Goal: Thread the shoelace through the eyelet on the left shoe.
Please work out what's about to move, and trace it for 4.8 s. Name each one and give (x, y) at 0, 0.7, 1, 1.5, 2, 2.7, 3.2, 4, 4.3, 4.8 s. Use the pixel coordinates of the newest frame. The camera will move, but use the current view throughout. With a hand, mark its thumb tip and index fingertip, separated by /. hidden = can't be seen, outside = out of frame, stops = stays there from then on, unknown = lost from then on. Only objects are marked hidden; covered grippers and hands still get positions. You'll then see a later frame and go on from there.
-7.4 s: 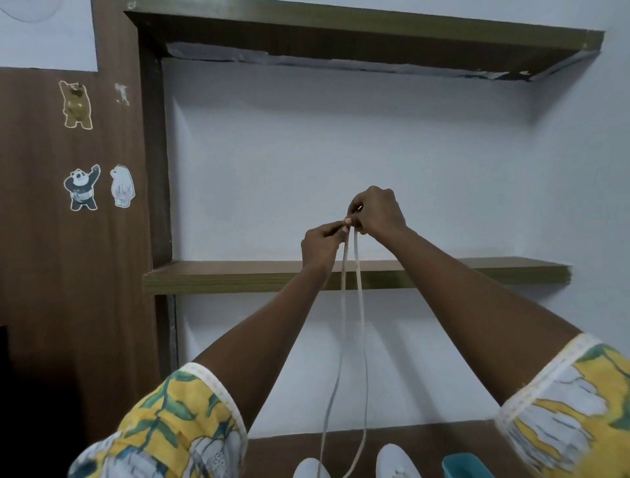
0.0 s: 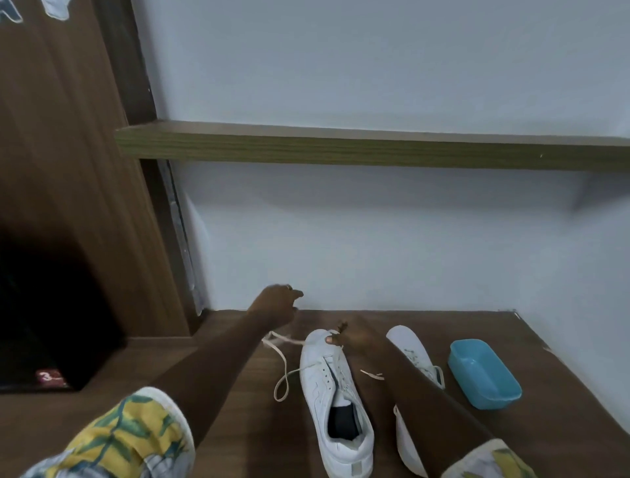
white sneaker: (335, 399) (335, 399) (335, 399) (335, 399) (335, 399) (340, 410) (333, 422) (329, 431) (326, 426) (333, 425)
cream shoelace: (287, 360) (295, 351) (341, 318) (365, 312) (351, 377) (328, 372) (299, 375) (305, 377) (299, 376) (307, 373)
left hand: (296, 306)/(301, 292) (350, 299)/(350, 302) (366, 331)/(365, 345) (397, 308)/(403, 315) (384, 392)/(379, 408) (332, 384)/(318, 374) (314, 380)/(322, 381) (315, 386)/(326, 376) (315, 373)/(323, 379) (295, 374)/(305, 375)
right hand: (323, 340)/(332, 339) (350, 295)/(339, 293) (360, 269)/(352, 265) (381, 283)/(373, 275) (391, 303)/(386, 292) (355, 348)/(352, 345) (334, 377)/(326, 380) (318, 414)/(322, 399) (334, 377)/(326, 375) (332, 404)/(344, 392)

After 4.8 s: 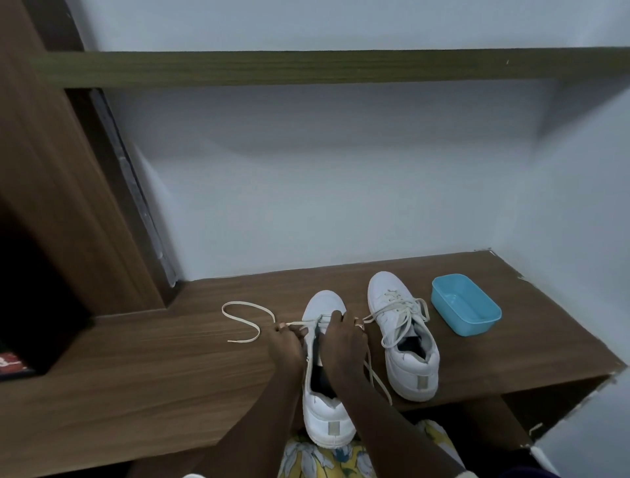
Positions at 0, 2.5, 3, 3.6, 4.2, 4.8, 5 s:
white sneaker: (323, 367) (327, 371) (326, 371) (326, 369) (327, 374) (328, 383) (328, 383)
cream shoelace: (292, 324) hidden (264, 339) (275, 324) (306, 305) stops
right hand: (320, 349)/(331, 336) (327, 351)/(344, 333) (328, 346)/(351, 329) (326, 345)/(337, 321) (334, 324)/(330, 320) (294, 282)/(288, 287) (302, 288)/(300, 300)

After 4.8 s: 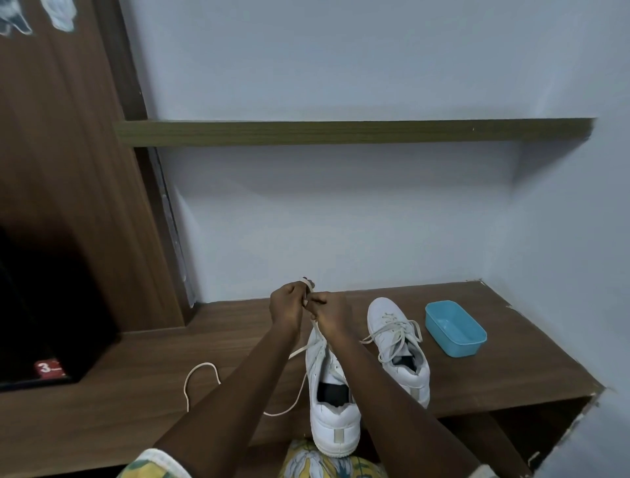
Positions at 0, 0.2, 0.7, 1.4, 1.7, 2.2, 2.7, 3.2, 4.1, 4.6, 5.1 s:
cream shoelace: (311, 323) (311, 319) (304, 324) (299, 312) (300, 299) (279, 372) (300, 380) (277, 394) stops
left hand: (302, 296)/(306, 301) (301, 290)/(312, 287) (284, 249)/(298, 245) (302, 171)/(312, 166) (310, 137)/(321, 134) (334, 239)/(336, 245) (315, 339)/(324, 341) (331, 349)/(334, 360) (340, 347)/(340, 363) (336, 351)/(340, 365) (332, 348)/(331, 341)
right hand: (303, 300)/(299, 304) (310, 306)/(308, 315) (316, 340)/(313, 341) (310, 354)/(306, 349) (300, 406)/(303, 382) (323, 338)/(316, 334) (332, 353)/(332, 349) (353, 345)/(353, 343) (352, 355)/(348, 346) unknown

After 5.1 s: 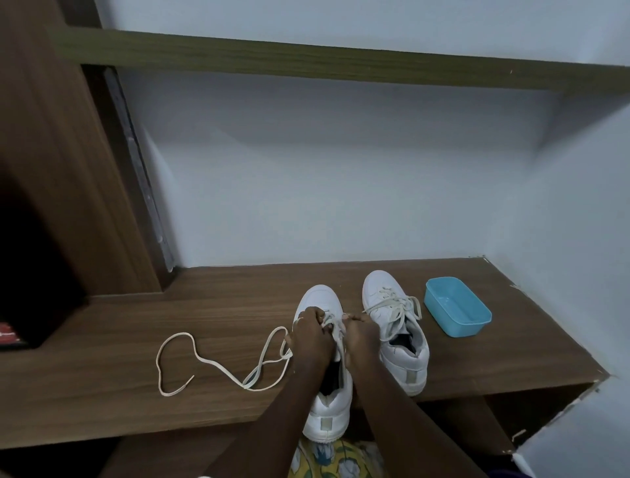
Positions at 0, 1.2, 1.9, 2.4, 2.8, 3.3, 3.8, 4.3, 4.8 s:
white sneaker: (328, 363) (322, 364) (317, 363) (316, 359) stops
cream shoelace: (256, 371) (327, 323) (309, 324) (321, 318) (311, 321) (318, 319) (310, 321) (301, 324) (300, 324)
left hand: (322, 323)/(322, 315) (314, 324)/(285, 322) (312, 328)/(290, 327) (311, 321)/(291, 315) (309, 322)/(290, 317) (309, 320)/(296, 310) (287, 316)/(291, 315) (281, 320)/(284, 331) (287, 311)/(285, 326)
right hand: (345, 322)/(343, 318) (409, 289)/(411, 290) (335, 316)/(325, 320) (395, 300)/(398, 294) (330, 320)/(315, 324) (347, 313)/(337, 315) (327, 313)/(320, 316) (331, 315)/(328, 317) (343, 321)/(336, 317)

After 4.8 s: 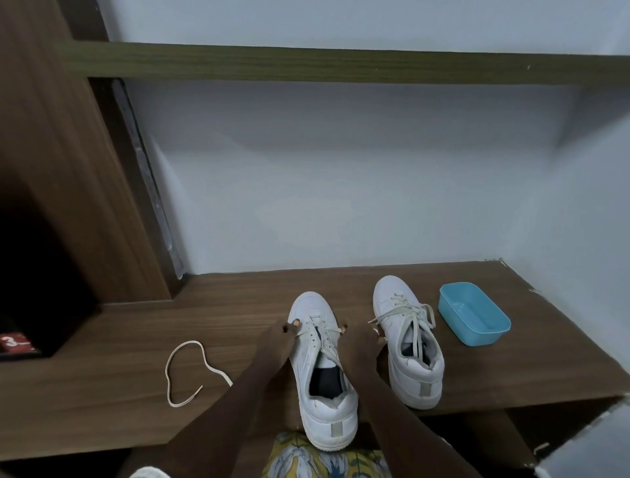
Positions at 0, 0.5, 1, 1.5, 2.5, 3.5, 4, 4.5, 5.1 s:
white sneaker: (324, 368) (323, 368) (321, 368) (321, 369) (318, 381) (318, 381) (318, 381) (318, 374) (319, 370)
cream shoelace: (310, 333) (304, 339) (277, 348) (274, 336) (289, 305) (276, 335) (267, 353) (272, 382) (290, 379)
left hand: (297, 320)/(294, 335) (302, 338)/(298, 353) (298, 344)/(299, 331) (296, 328)/(300, 333) (286, 275)/(286, 271) (276, 249)/(278, 250) (271, 235)/(276, 229) (284, 271)/(288, 294) (301, 323)/(309, 323)
right hand: (354, 330)/(346, 325) (347, 332)/(338, 327) (322, 329)/(325, 339) (308, 338)/(316, 327) (299, 319)/(282, 330) (288, 355)/(283, 357) (278, 373)/(281, 366) (331, 338)/(326, 328) (319, 352)/(323, 343)

